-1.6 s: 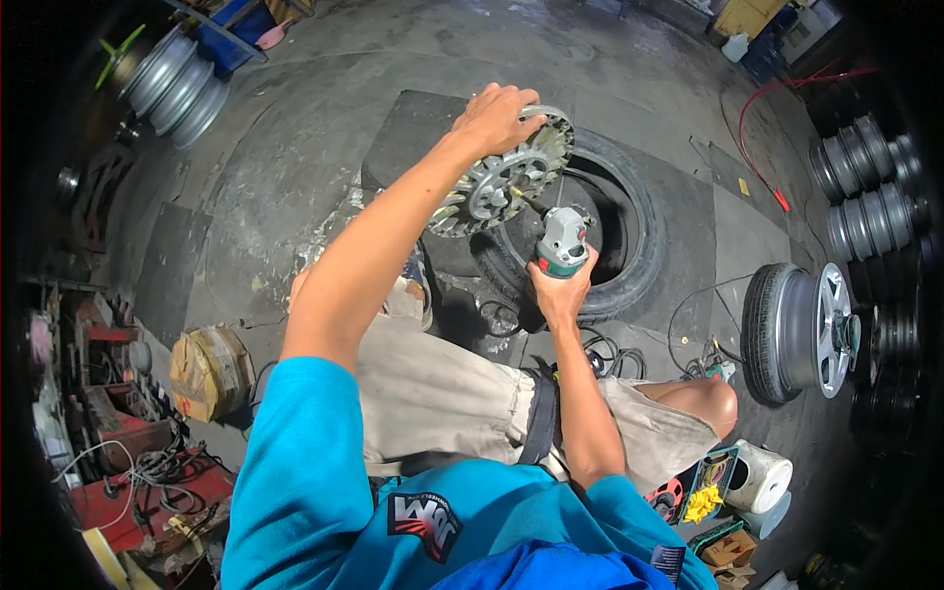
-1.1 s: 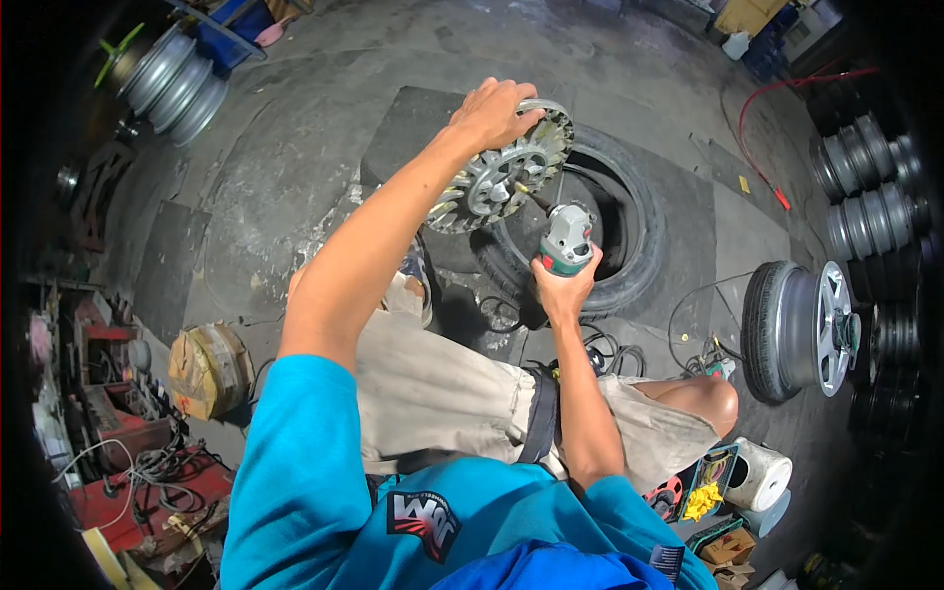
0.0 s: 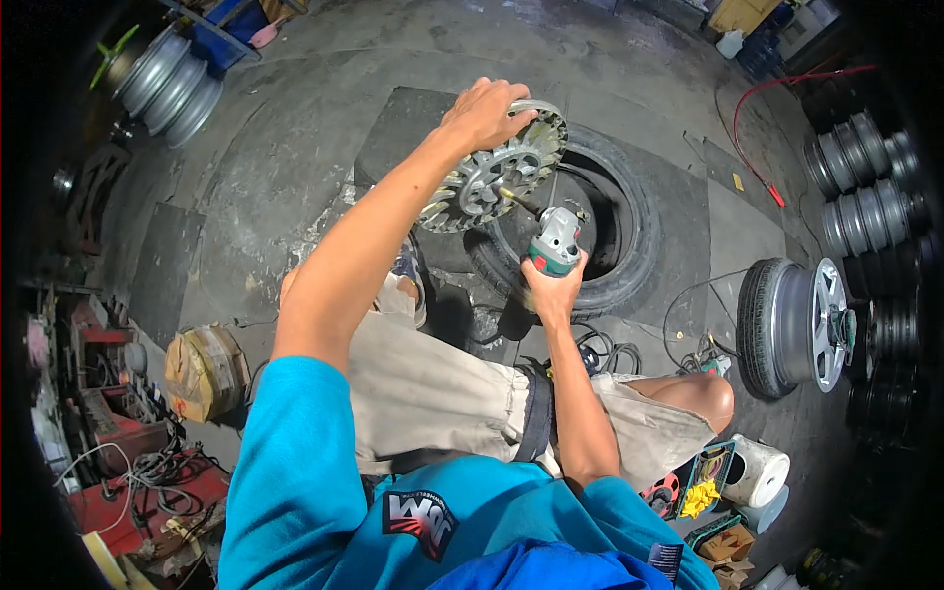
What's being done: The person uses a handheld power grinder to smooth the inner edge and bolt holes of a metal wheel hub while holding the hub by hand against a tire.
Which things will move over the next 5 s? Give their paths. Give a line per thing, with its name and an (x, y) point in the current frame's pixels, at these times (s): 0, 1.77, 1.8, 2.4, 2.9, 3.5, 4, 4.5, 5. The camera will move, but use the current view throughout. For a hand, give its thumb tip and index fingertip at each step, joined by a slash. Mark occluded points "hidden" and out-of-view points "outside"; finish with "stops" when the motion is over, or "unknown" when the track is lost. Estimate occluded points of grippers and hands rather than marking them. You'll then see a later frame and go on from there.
silver multi-spoke metal wheel hub: (491, 170) (474, 168) (474, 168) (475, 169) (474, 168) (472, 165) (471, 166) (479, 169) (485, 173)
green and silver angle grinder: (550, 257) (551, 256) (549, 258) (544, 260) (532, 276) (513, 285) (512, 288) (542, 269) (555, 256)
left hand: (532, 116)/(520, 97) (493, 109)/(480, 103) (493, 108)/(480, 102) (496, 109)/(483, 104) (495, 107)/(483, 101) (485, 98)/(472, 96) (486, 100)/(472, 97) (504, 105)/(491, 98) (520, 114)/(504, 106)
right hand: (527, 261)/(568, 245) (525, 259)/(572, 242) (523, 262)/(570, 244) (520, 262)/(564, 246) (526, 265)/(538, 259) (517, 265)/(500, 274) (517, 269)/(498, 277) (535, 258)/(550, 256) (530, 256)/(579, 244)

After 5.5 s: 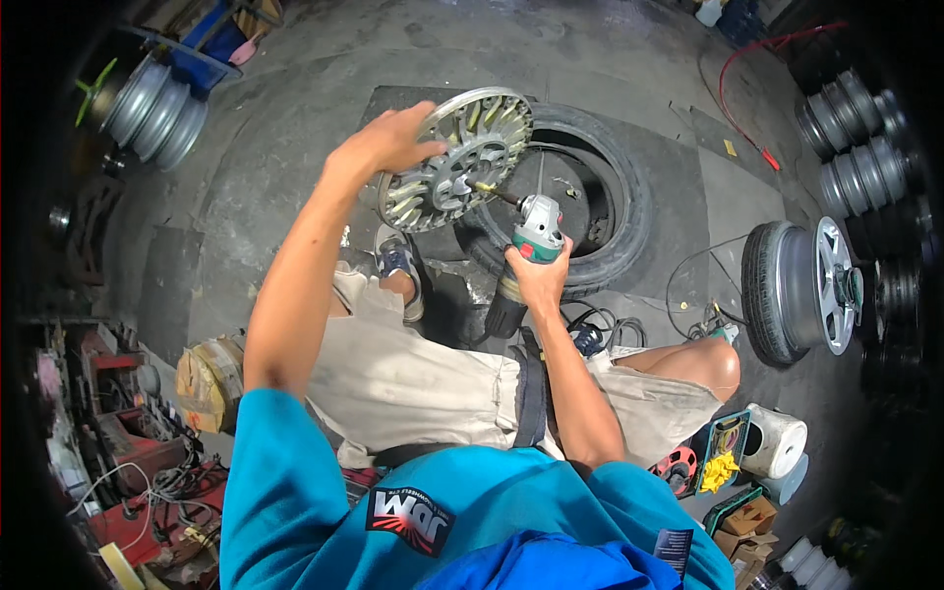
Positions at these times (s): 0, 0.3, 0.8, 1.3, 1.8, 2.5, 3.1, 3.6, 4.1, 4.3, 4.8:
green and silver angle grinder: (533, 251) (533, 246) (546, 253) (543, 264) (534, 260) (526, 265) (535, 255) (528, 259) (526, 260) (518, 263) (531, 248)
left hand: (443, 140)/(428, 113) (416, 176)/(410, 148) (451, 136)/(438, 123) (487, 91)/(481, 89) (496, 94)/(491, 88) (485, 92)/(482, 85) (481, 93)/(479, 86) stops
right hand: (508, 248)/(550, 230) (509, 243)/(555, 225) (525, 248)/(565, 236) (520, 267)/(556, 243) (513, 261)/(552, 234) (506, 260)/(541, 241) (509, 257)/(550, 236) (508, 259)/(546, 239) (503, 261)/(541, 239) (499, 263)/(536, 243) (507, 250)/(553, 224)

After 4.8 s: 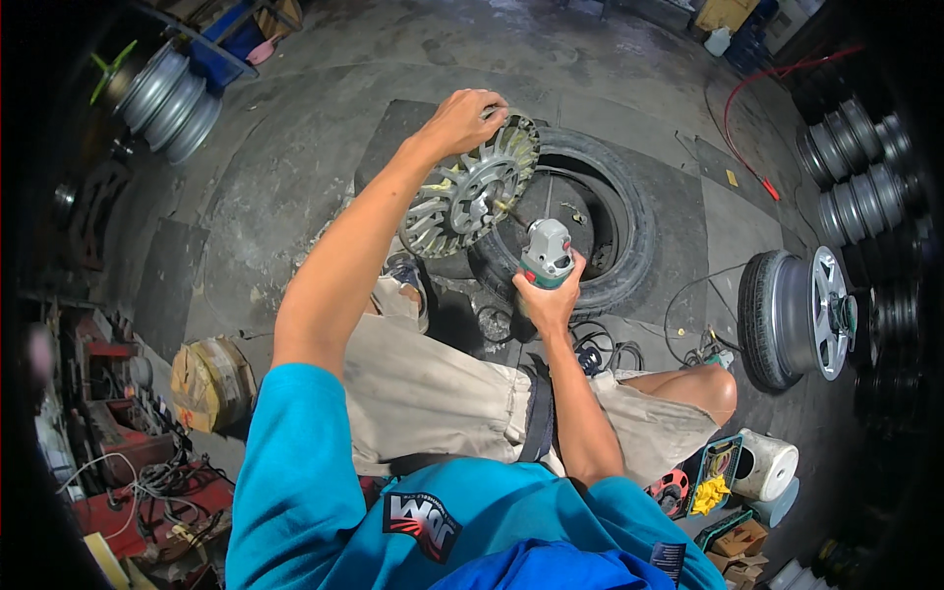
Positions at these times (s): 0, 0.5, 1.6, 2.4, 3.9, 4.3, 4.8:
green and silver angle grinder: (544, 270) (544, 268) (547, 261) (538, 269) (511, 297) (512, 298) (505, 303)
right hand: (521, 271)/(566, 248) (522, 270)/(561, 249) (522, 264)/(567, 243) (519, 269)/(558, 250) (512, 274)/(503, 279) (512, 278)/(501, 282) (505, 283)/(495, 285)

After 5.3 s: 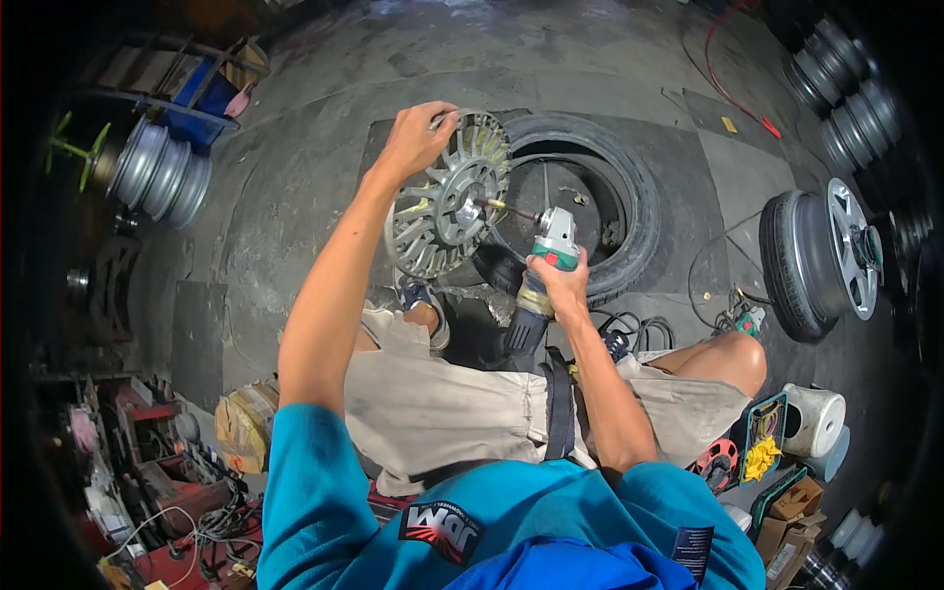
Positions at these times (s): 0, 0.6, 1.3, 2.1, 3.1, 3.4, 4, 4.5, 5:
green and silver angle grinder: (546, 268) (543, 261) (540, 269) (556, 273) (543, 253) (541, 256) (550, 251) stops
left hand: (456, 115)/(454, 110) (476, 118)/(472, 110) (445, 183)/(429, 163) (480, 135)/(480, 112) (470, 125)/(471, 107) (469, 124)/(469, 106) (467, 123)/(468, 105) (474, 124)/(477, 106) (474, 124)/(477, 106)
right hand: (532, 260)/(558, 247) (521, 265)/(563, 236) (522, 268)/(560, 246) (536, 275)/(571, 248) (517, 259)/(561, 229) (516, 261)/(557, 230) (524, 259)/(568, 228) stops

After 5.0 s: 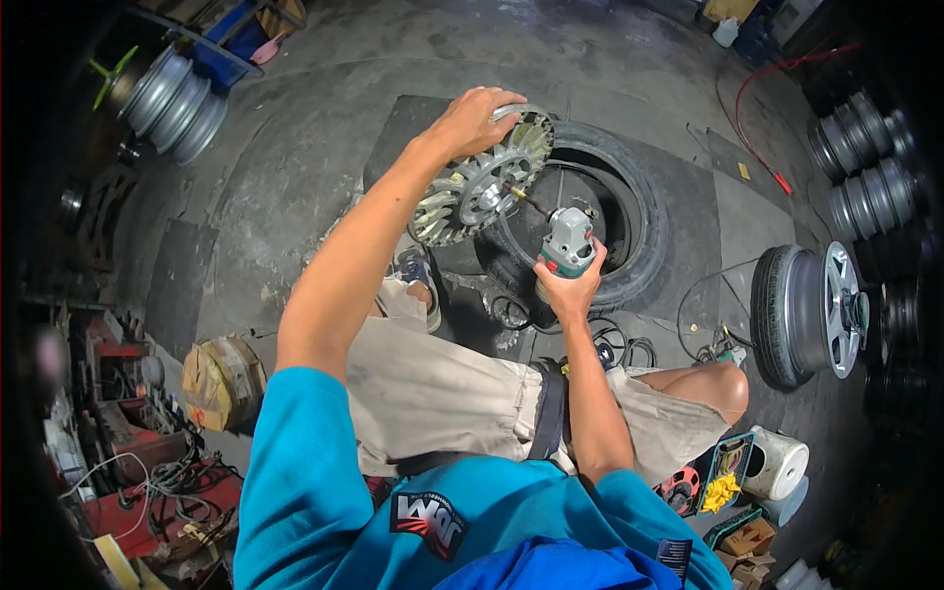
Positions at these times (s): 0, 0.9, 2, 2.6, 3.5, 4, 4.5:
silver multi-spoke metal wheel hub: (482, 177) (478, 176) (470, 176) (477, 176) (469, 176) (461, 176) (453, 177)
green and silver angle grinder: (566, 258) (543, 273) (555, 246) (557, 243) (548, 258) (536, 275) (516, 290)
left hand: (516, 117)/(522, 100) (508, 115)/(513, 99) (497, 109)/(500, 93) (509, 113)/(514, 97) (481, 115)/(484, 98) (463, 113)/(466, 97) (448, 110)/(449, 96)
right hand: (541, 262)/(588, 237) (523, 273)/(564, 252) (533, 249)/(578, 221) (533, 247)/(580, 218) (525, 257)/(568, 238) (520, 268)/(553, 255) (517, 269)/(505, 273)

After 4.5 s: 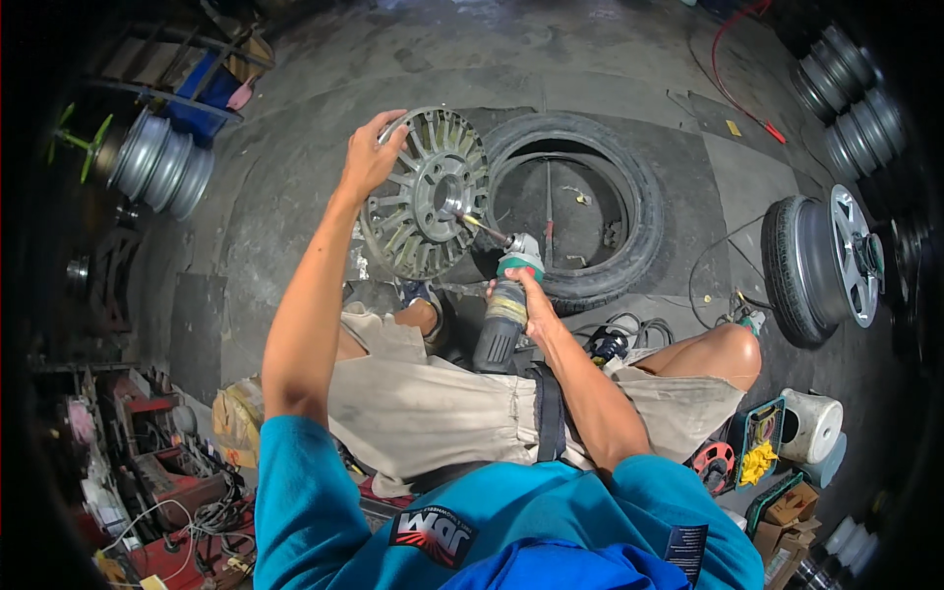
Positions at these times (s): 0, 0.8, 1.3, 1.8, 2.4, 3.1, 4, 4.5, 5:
silver multi-spoke metal wheel hub: (425, 193) (430, 190) (432, 189) (435, 190) (440, 189) (443, 190) (446, 199) (466, 175) (454, 188)
green and silver angle grinder: (512, 292) (515, 291) (519, 287) (538, 252) (535, 244) (530, 255) (532, 265) (544, 261) (537, 267)
left hand: (405, 129)/(405, 114) (419, 126)/(419, 110) (422, 127)/(423, 109) (435, 123)/(435, 104) (445, 121)/(446, 104) (453, 123)/(452, 108) (463, 137)/(435, 144) (438, 180)/(427, 169) (460, 137)/(451, 136)
right hand: (508, 271)/(499, 277) (510, 271)/(500, 279) (514, 267)/(502, 275) (520, 249)/(550, 232) (513, 248)/(558, 212) (507, 258)/(548, 230) (508, 268)/(551, 237) (524, 258)/(565, 239) (517, 265)/(559, 243)

